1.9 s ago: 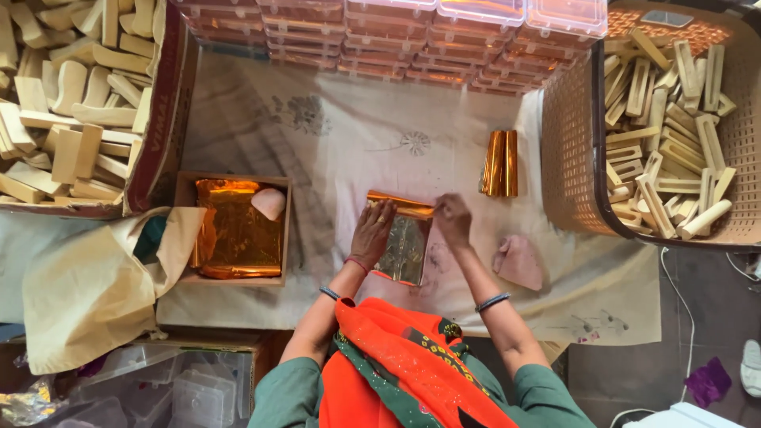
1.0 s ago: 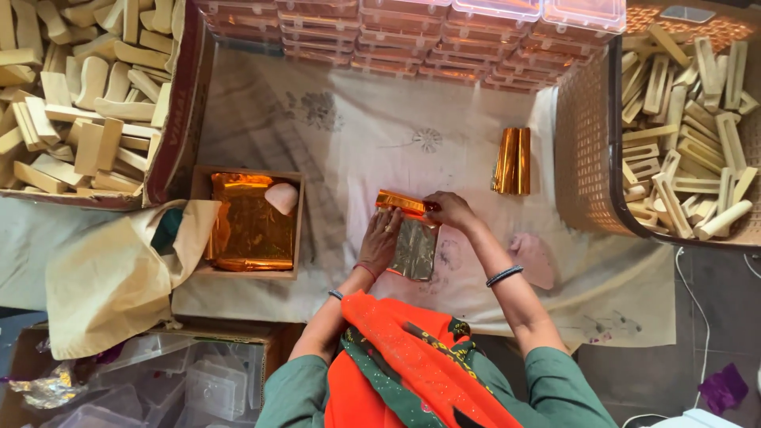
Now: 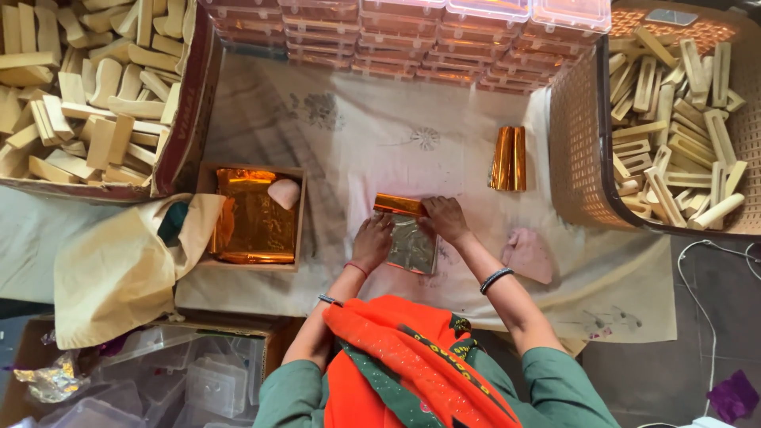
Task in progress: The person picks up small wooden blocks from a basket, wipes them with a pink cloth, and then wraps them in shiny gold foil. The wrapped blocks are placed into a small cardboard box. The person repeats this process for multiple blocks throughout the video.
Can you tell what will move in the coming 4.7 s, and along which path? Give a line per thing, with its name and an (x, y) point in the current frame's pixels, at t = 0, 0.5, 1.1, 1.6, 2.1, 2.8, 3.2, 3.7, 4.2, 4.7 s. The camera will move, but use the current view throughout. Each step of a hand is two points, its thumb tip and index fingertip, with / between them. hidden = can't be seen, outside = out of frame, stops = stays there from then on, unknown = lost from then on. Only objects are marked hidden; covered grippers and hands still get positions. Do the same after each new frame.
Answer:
gold foil roll: (402, 206) (411, 208) (415, 207) (415, 207) (416, 206) (411, 198) (417, 200) (416, 201) (412, 201) (407, 201)
silver and gold foil sheet: (411, 246) (409, 245) (411, 240) (410, 240) (411, 240) (418, 230) (416, 221) (416, 222) (412, 220) (409, 218)
left hand: (391, 235)/(392, 221) (394, 209)/(399, 193) (394, 206)/(397, 196) (401, 213)/(402, 195) (401, 215)/(400, 199) (403, 212)/(404, 192) (401, 196)/(402, 194) (401, 201)/(403, 192) (395, 202)/(392, 193) (389, 197)/(396, 214)
right hand: (419, 220)/(423, 203) (423, 218)/(424, 204) (434, 215)/(432, 198) (434, 216)/(432, 198) (427, 217)/(430, 199) (431, 211)/(431, 195) (430, 211)/(431, 195) (425, 208)/(430, 195) (421, 215)/(427, 198) (423, 216)/(426, 198)

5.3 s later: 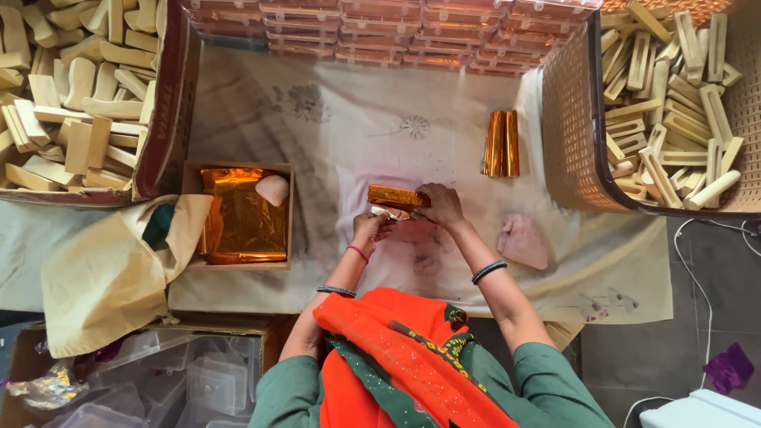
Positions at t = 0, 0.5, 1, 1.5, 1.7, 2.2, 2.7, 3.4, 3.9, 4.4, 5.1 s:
gold foil roll: (398, 196) (398, 196) (396, 201) (393, 199) (392, 200) (391, 201) (393, 195) (395, 185) (395, 180) (393, 171) (395, 165)
left hand: (387, 212)/(388, 215) (386, 209)/(388, 218) (383, 211)/(386, 222) (385, 215)/(385, 225) (385, 224)/(384, 229) (384, 229)/(383, 233) (385, 230)/(383, 233) (384, 233)/(382, 236) stops
right hand: (416, 211)/(418, 191) (415, 211)/(417, 192) (411, 215)/(413, 192) (405, 217)/(407, 211) (406, 206)/(408, 202) (402, 199)/(405, 193) (396, 214)/(398, 192) (406, 187)/(399, 171) (400, 198)/(398, 182) (404, 178)/(398, 161) (406, 177)/(401, 154)

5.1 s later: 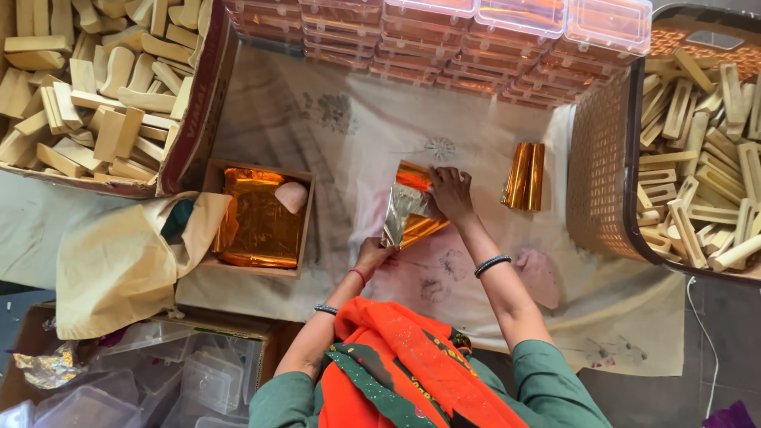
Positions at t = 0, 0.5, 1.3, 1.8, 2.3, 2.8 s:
gold foil roll: (420, 177) (420, 174) (424, 165) stops
silver and gold foil sheet: (411, 219) (410, 216) (411, 210) (414, 211) (413, 226) (312, 242)
left hand: (398, 245)/(396, 249) (397, 246)/(396, 250) (391, 245)/(391, 249) (391, 245)/(391, 250) (371, 268)/(367, 271) (298, 231)/(297, 225)
right hand: (429, 190)/(427, 166) (426, 189)/(426, 166) (437, 170)/(434, 153) stops

